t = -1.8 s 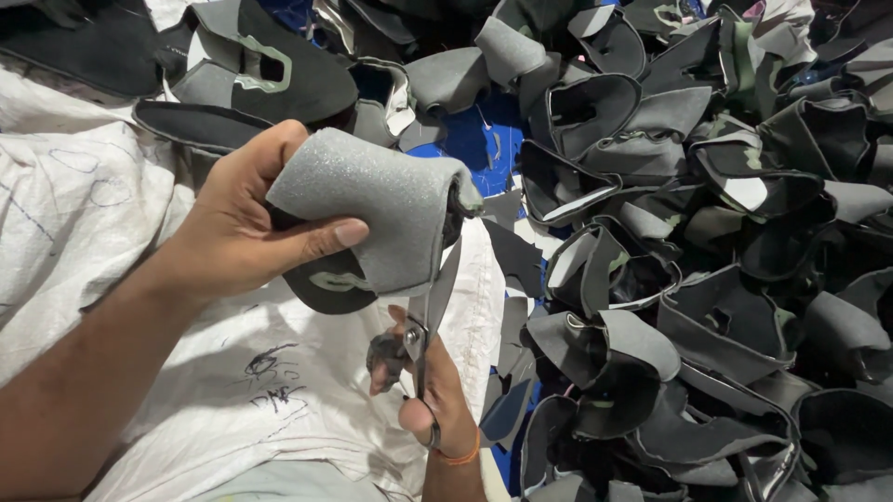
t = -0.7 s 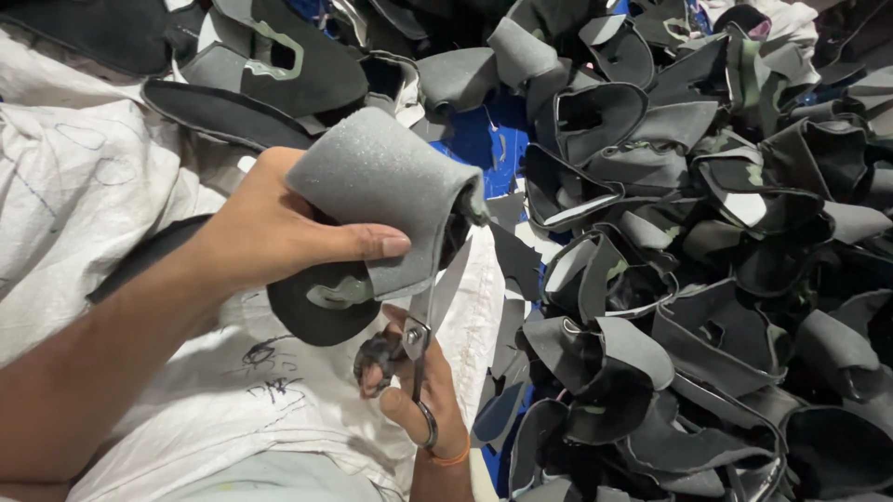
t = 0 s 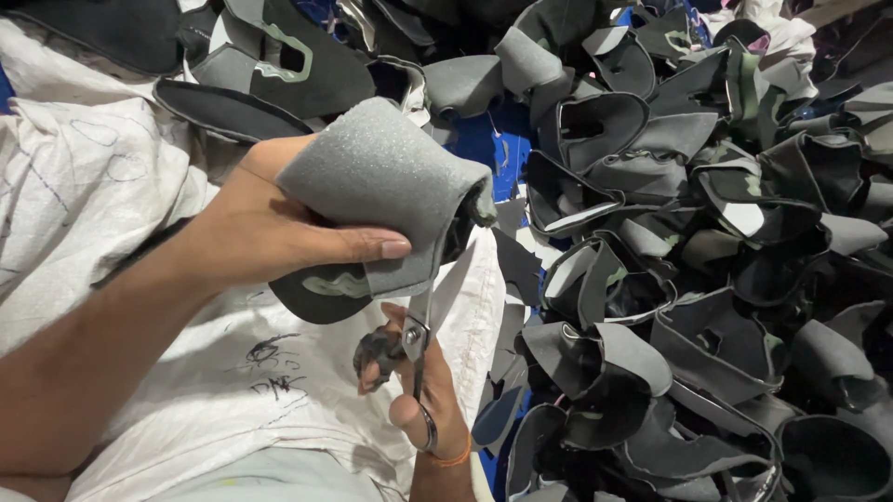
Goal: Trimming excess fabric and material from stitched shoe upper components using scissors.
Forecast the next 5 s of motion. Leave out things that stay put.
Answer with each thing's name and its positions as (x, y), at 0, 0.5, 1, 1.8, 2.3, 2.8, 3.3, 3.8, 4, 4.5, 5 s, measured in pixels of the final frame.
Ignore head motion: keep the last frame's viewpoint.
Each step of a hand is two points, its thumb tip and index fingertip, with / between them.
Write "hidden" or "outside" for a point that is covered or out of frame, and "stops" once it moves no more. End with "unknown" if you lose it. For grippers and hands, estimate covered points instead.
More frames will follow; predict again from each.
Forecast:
large metal scissors: (414, 335) (415, 331) (416, 339) (411, 337) (411, 331) (407, 339) (408, 344) (396, 353) (402, 347) (394, 344) (389, 338)
grey and black shoe upper with green trim: (385, 202) (389, 201) (394, 205) (397, 210) (398, 211) (396, 218) (387, 243) (403, 195) (392, 191) stops
left hand: (391, 252)/(404, 204) (402, 256)/(413, 194) (406, 261)/(416, 195) (402, 272)/(415, 207) (397, 266)/(411, 207) (395, 268)/(412, 210) (357, 261)/(388, 222) (374, 273)/(393, 224) (367, 268)/(386, 226) (376, 263)/(398, 207) (372, 251)/(391, 213)
right hand: (406, 410)/(388, 308) (408, 406)/(388, 302) (366, 387)/(384, 315) (357, 370)/(380, 318) (364, 375)/(380, 321) (354, 373)/(375, 335) (364, 350)/(385, 344) (346, 388)/(368, 373) (351, 396)/(370, 365) (341, 378)/(367, 372) (333, 397)/(354, 355)

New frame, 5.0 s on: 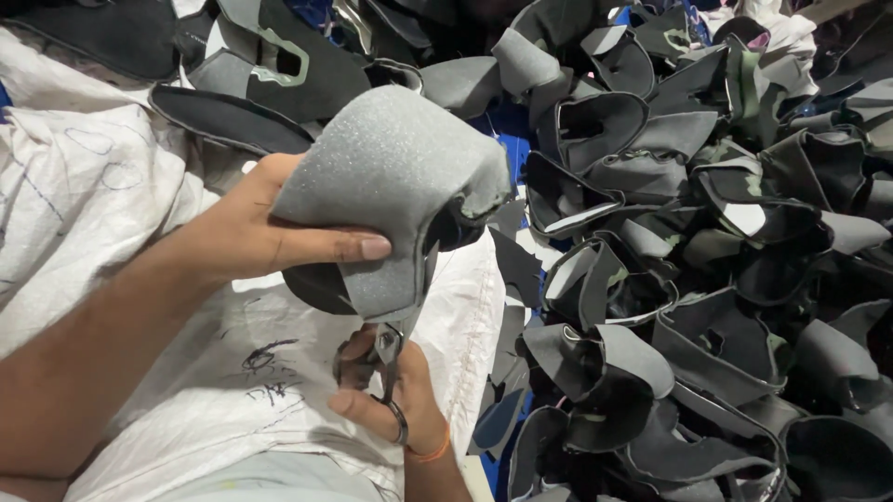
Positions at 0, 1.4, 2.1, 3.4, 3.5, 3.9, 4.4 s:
large metal scissors: (389, 340) (418, 344) (675, 274) (561, 246) (550, 244) (477, 277) (366, 308)
grey and black shoe upper with green trim: (391, 195) (329, 208) (522, 246) (376, 190) (374, 164) (311, 219) (267, 237)
black-lined shoe upper with grey heel: (229, 121) (229, 121) (208, 120) (184, 91) stops
grey and black shoe upper with green trim: (174, 257) (174, 257) (298, 215) outside stops
left hand: (372, 252)/(389, 216) (302, 203)/(344, 162) (302, 251)/(292, 146) (326, 303)/(349, 275) (326, 296)/(352, 268) (341, 289)/(335, 192) (282, 207)/(285, 202)
right hand: (335, 399)/(355, 357) (398, 408)/(394, 341) (533, 261)/(567, 252) (456, 270)/(505, 210) (444, 274)/(497, 212) (376, 288)/(432, 239) (327, 319)/(336, 293)

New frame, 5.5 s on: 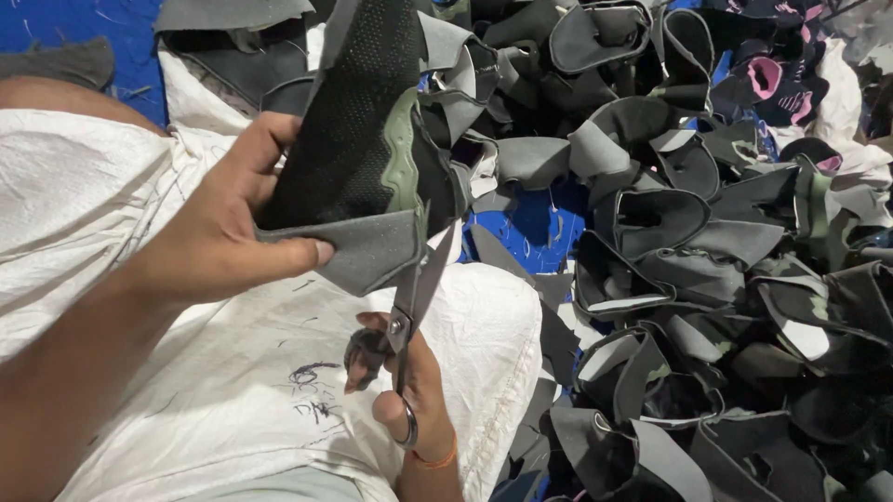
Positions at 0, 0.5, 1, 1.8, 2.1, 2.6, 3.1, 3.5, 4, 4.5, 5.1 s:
large metal scissors: (400, 326) (434, 314) (459, 292) (446, 293) (515, 299) (453, 326) (363, 298) (391, 299) (414, 321) (357, 270) (526, 281)
grey and black shoe upper with green trim: (366, 160) (370, 155) (327, 134) hidden hidden hidden hidden hidden hidden hidden hidden
black-lined shoe upper with grey heel: hidden hidden hidden (355, 146) (379, 165) (456, 226) stops
grey and black shoe upper with green trim: (427, 75) (427, 75) (427, 75) (427, 75) (425, 147) (321, 189) (318, 188) (345, 141) (235, 113) (303, 168) (365, 244)
left hand: (325, 252)/(331, 153) (346, 251)/(347, 157) (323, 116)/(307, 55) (379, 217)/(374, 199) (347, 143)/(349, 156) (224, 101)/(261, 119) (217, 165)/(196, 169) (212, 165)/(185, 163) (7, 87)/(44, 93) (152, 232)/(149, 169) (273, 136)/(289, 135)
right hand: (387, 401)/(367, 315) (369, 347)/(385, 317) (417, 306)/(424, 296) (408, 309)/(416, 290) (442, 303)/(492, 267) (431, 359)/(423, 311) (418, 330)/(313, 324) (416, 353)/(349, 338) (440, 390)/(356, 333) (428, 293)/(341, 318) (445, 306)/(488, 254)

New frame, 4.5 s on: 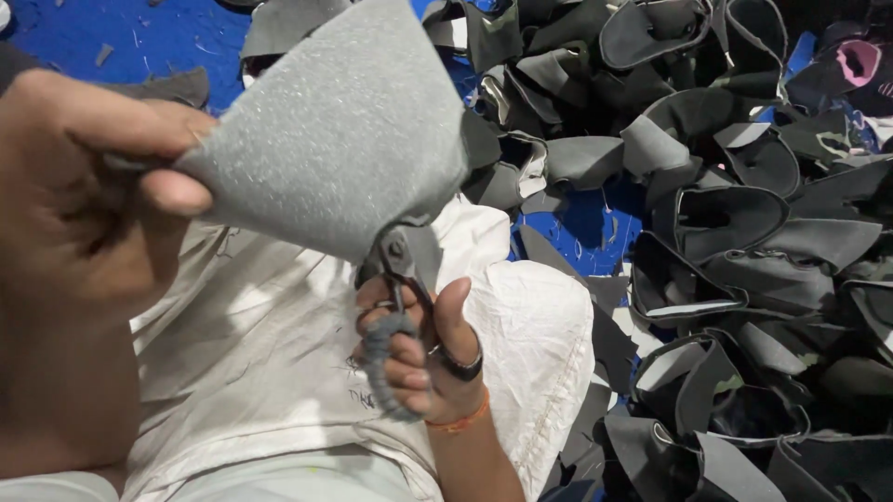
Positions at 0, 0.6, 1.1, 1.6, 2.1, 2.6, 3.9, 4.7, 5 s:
large metal scissors: (395, 254) (568, 268) (617, 410) (600, 428) (536, 379) (498, 381) (574, 403) (494, 321) (487, 333)
grey and black shoe upper with green trim: (335, 139) (407, 231) (488, 322) (525, 345) (485, 313) (491, 322) (494, 335) (459, 211) (500, 218)
left hand: (203, 193)/(206, 145) (322, 130)/(335, 128) (445, 244)/(454, 228) (503, 309)/(504, 295) (497, 300)/(499, 296) (494, 285)/(490, 287) (561, 296)/(542, 294) (400, 156)/(500, 214) (404, 163)/(514, 176)
right hand: (465, 279)/(380, 299) (482, 292)/(528, 242) (539, 360)/(574, 365) (534, 393)/(569, 396) (531, 445)/(511, 386) (496, 439)/(493, 376) (528, 408)/(559, 381) (563, 395)/(444, 317) (553, 408)/(441, 336)

